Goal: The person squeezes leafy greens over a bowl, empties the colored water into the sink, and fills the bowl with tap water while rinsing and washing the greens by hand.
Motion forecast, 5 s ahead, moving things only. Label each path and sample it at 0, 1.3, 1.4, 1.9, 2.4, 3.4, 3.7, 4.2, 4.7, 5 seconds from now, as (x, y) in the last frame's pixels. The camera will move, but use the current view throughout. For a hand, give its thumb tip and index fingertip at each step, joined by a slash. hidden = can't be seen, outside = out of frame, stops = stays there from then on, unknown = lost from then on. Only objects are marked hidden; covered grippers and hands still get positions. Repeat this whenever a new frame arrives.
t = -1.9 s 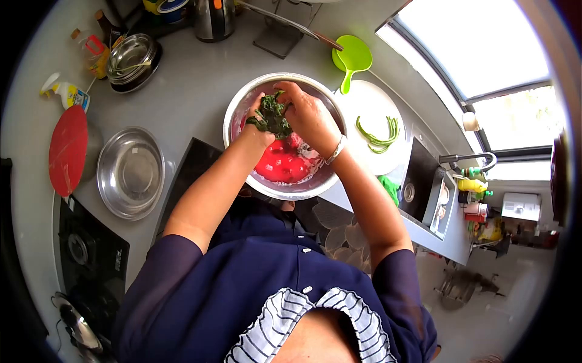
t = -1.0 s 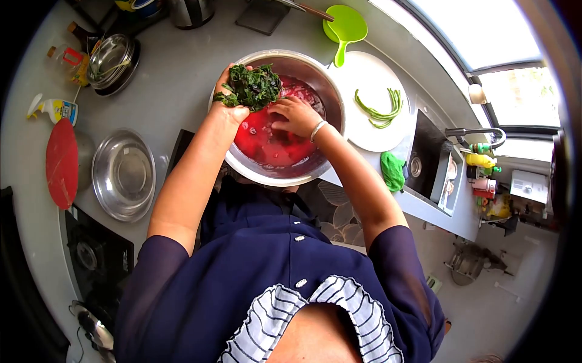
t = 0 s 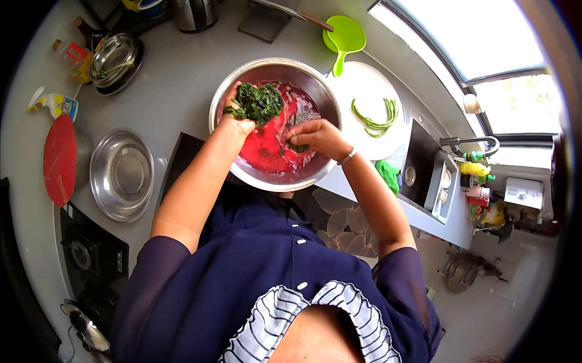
clump of dark leafy greens: (257, 103) (256, 98) (258, 100) (256, 104) (261, 105) (265, 102) (272, 110) (270, 105) (272, 114) (282, 112)
left hand: (240, 79)/(252, 82) (238, 74)/(248, 77) (240, 75)/(248, 79) (238, 82)/(252, 85) (246, 86)/(267, 87) (248, 79)/(270, 81) (261, 87)/(278, 83) (264, 95)/(277, 93) (264, 101)/(280, 98) (259, 82)/(289, 90)
right hand: (293, 143)/(287, 141) (278, 153)/(277, 148) (274, 166)/(275, 161) (273, 151)/(274, 154) (259, 125)/(257, 110) (312, 88)/(303, 95) (299, 87)/(290, 83) (263, 107)/(266, 98) (266, 115)/(268, 106) (295, 90)/(289, 89)

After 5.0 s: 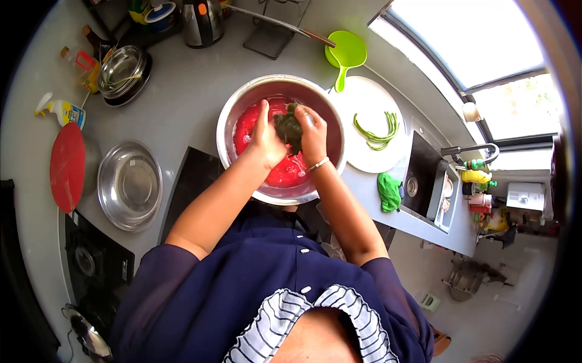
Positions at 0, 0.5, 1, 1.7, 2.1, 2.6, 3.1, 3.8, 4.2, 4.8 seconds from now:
clump of dark leafy greens: (287, 128) (269, 128) (253, 114) (243, 91) (236, 92) (249, 110) (271, 115) (271, 122) (268, 124) (262, 116)
left hand: (265, 100)/(294, 107) (252, 107)/(274, 105) (240, 90)/(258, 90) (229, 66)/(248, 67) (219, 69)/(239, 68) (232, 88)/(248, 89) (251, 98)/(274, 103) (260, 99)/(276, 98) (259, 98)/(277, 97) (258, 98)/(258, 92)
right hand: (299, 107)/(294, 106) (277, 120)/(280, 107) (312, 116)/(306, 117) (269, 121)/(261, 113) (250, 112)/(242, 113) (276, 136)/(270, 132) (254, 146)/(256, 118) (276, 110)/(278, 78) (272, 108)/(271, 77) (303, 95)/(300, 86)

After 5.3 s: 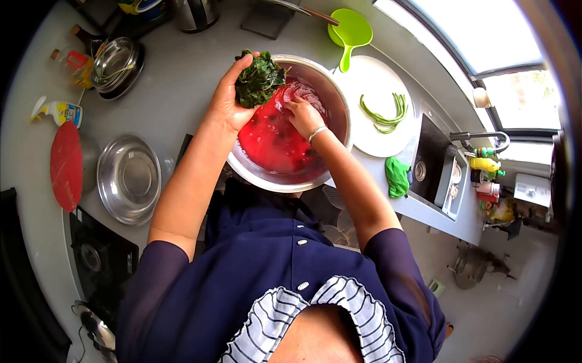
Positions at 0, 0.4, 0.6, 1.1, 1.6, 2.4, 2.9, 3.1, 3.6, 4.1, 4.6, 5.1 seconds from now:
clump of dark leafy greens: (259, 79) (253, 76) (251, 74) (247, 78) (259, 90) (260, 93) (263, 94) (261, 91) (256, 86) (250, 86) (256, 87) (266, 101)
right hand: (292, 113)/(286, 104) (281, 109)/(274, 103) (266, 117)/(256, 113) (254, 119)/(247, 121) (295, 103)/(291, 95) (280, 81)/(273, 63) (282, 83)/(276, 72) (287, 73)/(284, 64) (279, 114)/(264, 108) (287, 127)/(281, 125) (289, 163)/(282, 160) (306, 103)/(296, 92)

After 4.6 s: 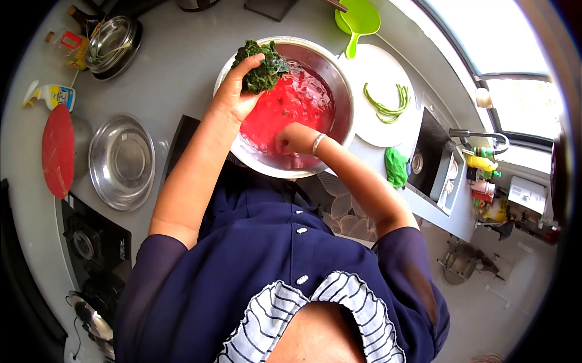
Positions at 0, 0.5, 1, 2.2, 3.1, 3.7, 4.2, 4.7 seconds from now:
clump of dark leafy greens: (260, 66) (269, 82) (268, 82) (267, 70) (266, 81) (270, 85) (269, 85) (265, 69)
left hand: (259, 55)/(261, 47) (272, 72)/(273, 66) (276, 70)/(278, 60) (267, 58)/(268, 48) (268, 70)/(265, 59) (279, 75)/(278, 63) (274, 74)/(279, 67) (268, 56)/(271, 46)
right hand: (289, 147)/(281, 144) (314, 85)/(303, 74) (289, 73)/(287, 58) (304, 121)/(300, 116) (318, 109)/(303, 99) (303, 85)/(291, 55) (287, 75)/(281, 71) (319, 60)/(312, 58)

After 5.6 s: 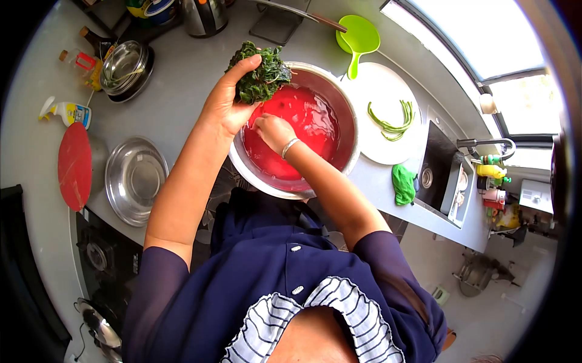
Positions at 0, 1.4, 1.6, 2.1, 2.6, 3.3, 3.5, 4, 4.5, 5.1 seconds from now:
clump of dark leafy greens: (258, 73) (266, 78) (260, 76) (252, 83) (262, 103) (278, 113) (282, 119) (272, 130) (241, 106) (228, 85)
left hand: (255, 56)/(261, 52) (260, 61)/(262, 58) (252, 58)/(255, 55) (245, 67)/(250, 63) (261, 90)/(262, 83) (282, 110)/(281, 93) (287, 113)/(283, 99) (271, 123)/(266, 104) (233, 95)/(235, 81) (222, 75)/(224, 65)
right hand: (260, 125)/(258, 124) (264, 139)/(258, 136) (285, 108)/(282, 99) (274, 95)/(268, 91) (316, 107)/(309, 98) (320, 99)/(310, 90) (336, 89)/(314, 79) (325, 106)/(315, 80) (295, 112)/(289, 104) (248, 142)/(246, 135)

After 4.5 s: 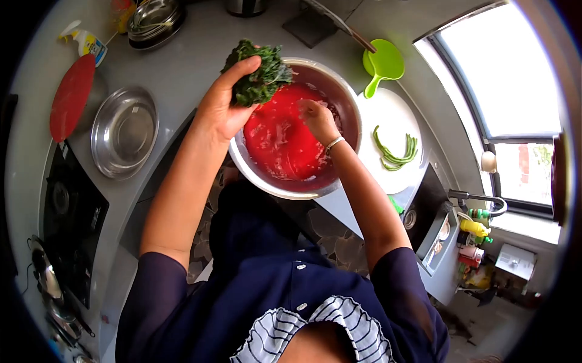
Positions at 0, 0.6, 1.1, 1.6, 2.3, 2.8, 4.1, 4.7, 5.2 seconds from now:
clump of dark leafy greens: (257, 74) (251, 52) (267, 89) (282, 109) (291, 109) (286, 113) (299, 93) (410, 179) (445, 237)
large deep steel bowl: (293, 128) (293, 128) (293, 128) (293, 128) (293, 128) (293, 128) (300, 130) (374, 190) (420, 254)
left hand: (254, 58)/(260, 48) (250, 39)/(254, 33) (268, 80)/(268, 73) (288, 102)/(286, 90) (301, 106)/(298, 90) (288, 107)/(285, 88) (298, 81)/(307, 72) (417, 173)/(423, 159) (454, 235)/(456, 226)
right hand: (303, 110)/(299, 101) (248, 124)/(248, 118) (312, 113)/(301, 106) (307, 123)/(314, 83) (314, 140)/(323, 88) (354, 128)/(353, 110) (319, 182)/(317, 174) (374, 249)/(376, 241) (408, 290)/(408, 287)

